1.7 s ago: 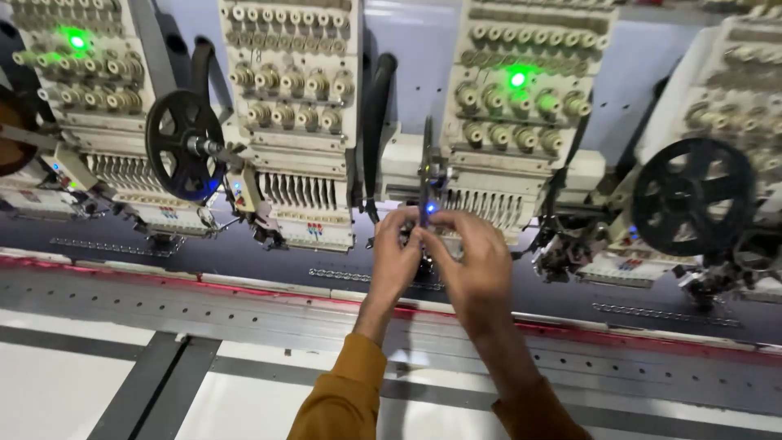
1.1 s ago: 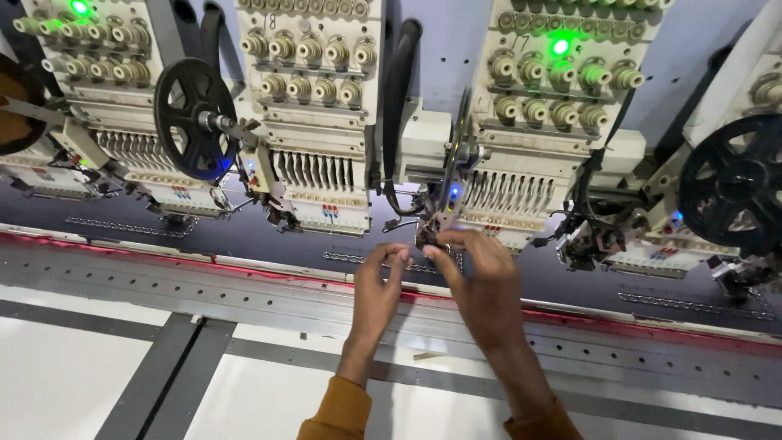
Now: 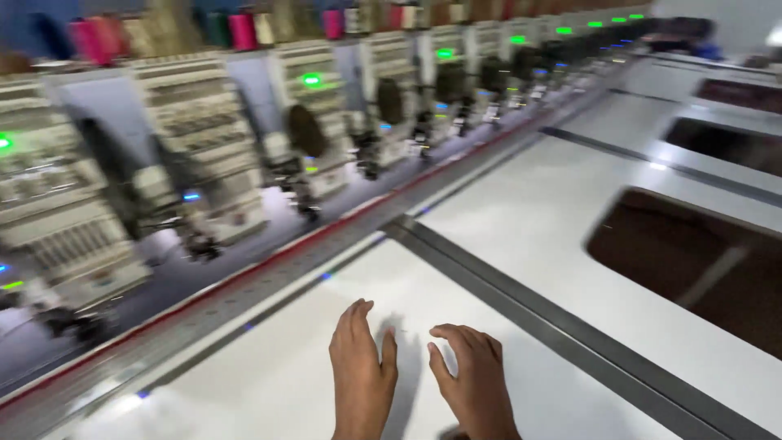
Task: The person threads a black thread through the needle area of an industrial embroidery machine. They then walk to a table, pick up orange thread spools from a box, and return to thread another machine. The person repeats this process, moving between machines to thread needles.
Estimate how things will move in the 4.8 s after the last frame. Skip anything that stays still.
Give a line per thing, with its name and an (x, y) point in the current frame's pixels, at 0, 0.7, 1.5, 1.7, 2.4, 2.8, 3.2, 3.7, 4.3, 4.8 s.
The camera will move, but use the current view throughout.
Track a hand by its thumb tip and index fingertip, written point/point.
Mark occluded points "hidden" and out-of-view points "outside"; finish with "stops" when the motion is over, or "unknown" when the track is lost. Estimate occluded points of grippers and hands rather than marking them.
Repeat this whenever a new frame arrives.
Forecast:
left hand: (386, 332)/(372, 305) (780, 322)/(764, 299) outside outside outside outside outside outside (777, 69)/(768, 68) (745, 57)/(736, 57)
right hand: (432, 350)/(431, 335) outside outside outside outside outside outside outside outside (752, 61)/(749, 60)

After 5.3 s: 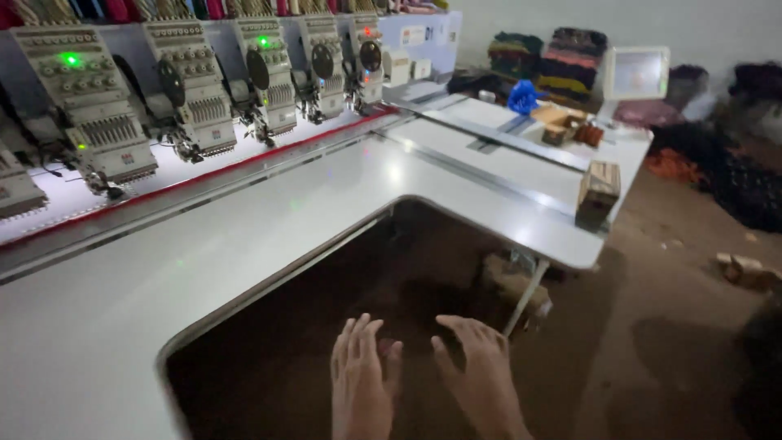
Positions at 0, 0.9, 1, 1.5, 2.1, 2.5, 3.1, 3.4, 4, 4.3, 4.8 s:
left hand: (397, 344)/(381, 322) (382, 157)/(372, 150) (379, 150)/(370, 145) (369, 122)/(365, 118) (367, 119)/(367, 120) (364, 118)/(364, 118) (366, 121)/(367, 123) (367, 122)/(367, 125) (367, 118)/(365, 122) (367, 125)/(367, 126) (364, 118)/(365, 119)
right hand: (435, 337)/(434, 319) (401, 156)/(401, 149) (397, 147)/(397, 142) (382, 124)/(382, 122) (370, 115)/(370, 119) (367, 125)/(370, 126) (373, 124)/(372, 125) (371, 120)/(371, 121) (371, 128)/(373, 129) (366, 114)/(366, 116) (373, 127)/(369, 128)

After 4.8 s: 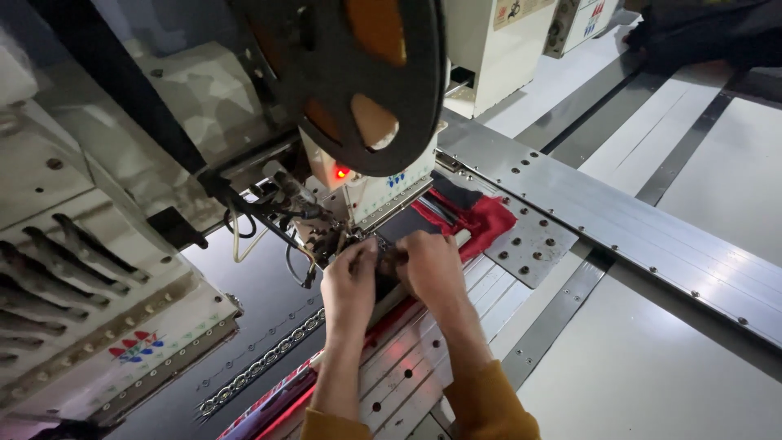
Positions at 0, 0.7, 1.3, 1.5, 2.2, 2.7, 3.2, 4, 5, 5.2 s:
thin black thread: (386, 248) (380, 259) (380, 264) (374, 262) (366, 266) (374, 256) stops
left hand: (369, 250)/(374, 243) (381, 291)/(397, 273) (369, 267)/(373, 260) (356, 258)/(367, 259) (348, 263)/(358, 260) (374, 284)/(381, 274) (382, 279)/(394, 268) (384, 286)/(395, 270) (381, 283)/(392, 278) (380, 282)/(397, 282)
right hand: (407, 263)/(393, 258) (378, 256)/(392, 255) (383, 265)/(385, 261) (383, 260)/(385, 261) (396, 266)/(384, 261) (376, 253)/(374, 247) (373, 246)/(371, 242) (378, 242)/(376, 240) stops

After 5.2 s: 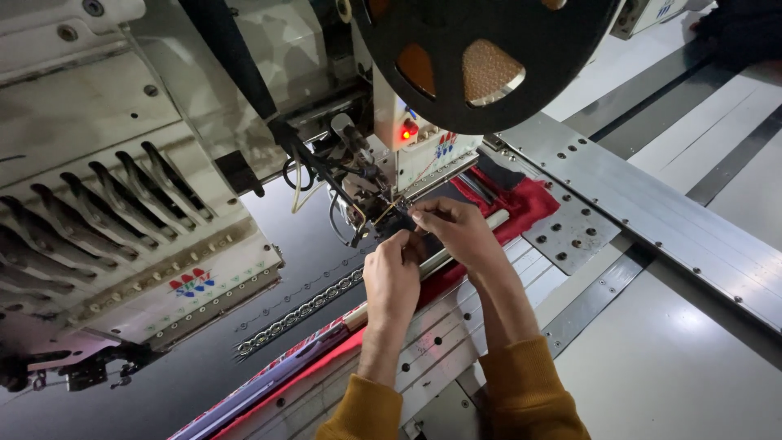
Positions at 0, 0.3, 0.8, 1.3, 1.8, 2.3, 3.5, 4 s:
thin black thread: (411, 221) (422, 227) (419, 227) (419, 246) (412, 231) stops
left hand: (410, 251)/(427, 253) (402, 228)/(420, 220) (428, 245)/(430, 239) (419, 268)/(426, 271) (408, 233)/(410, 228) (413, 230)/(410, 226) (401, 228)/(406, 248) (405, 228)/(412, 251)
right hand: (415, 215)/(413, 211) (429, 241)/(426, 237) (429, 217)/(412, 208) (410, 207)/(411, 273) (417, 235)/(411, 242) (425, 229)/(417, 230) (427, 232)/(419, 234) (425, 235)/(416, 238)

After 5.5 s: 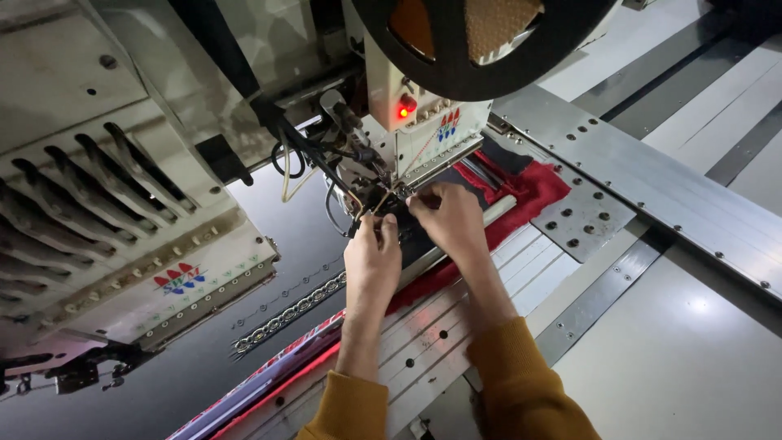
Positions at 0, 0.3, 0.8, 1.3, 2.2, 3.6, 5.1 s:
left hand: (394, 220)/(395, 228) (397, 224)/(396, 230) (400, 226)/(398, 233) (400, 225)/(398, 231) (398, 226)/(396, 232) (392, 208)/(398, 213) (395, 281)/(401, 276)

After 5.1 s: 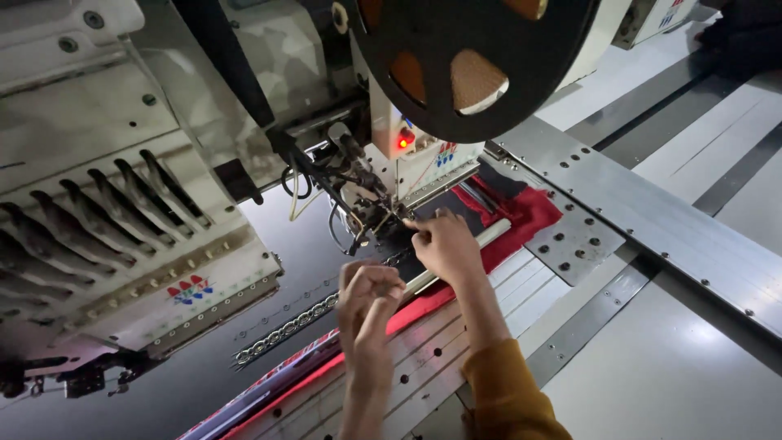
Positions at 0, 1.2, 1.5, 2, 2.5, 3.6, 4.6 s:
thin black thread: (404, 224) (411, 218) (410, 222) (423, 207) (426, 208) hidden hidden
left hand: (396, 296)/(402, 291) (429, 288)/(430, 289) (429, 315)/(426, 321) (446, 319)/(447, 313) (424, 301)/(424, 297) unknown
right hand: (418, 233)/(404, 220) (422, 235)/(411, 218) (413, 222)/(412, 223) (437, 188)/(431, 196) (430, 187)/(433, 208) unknown

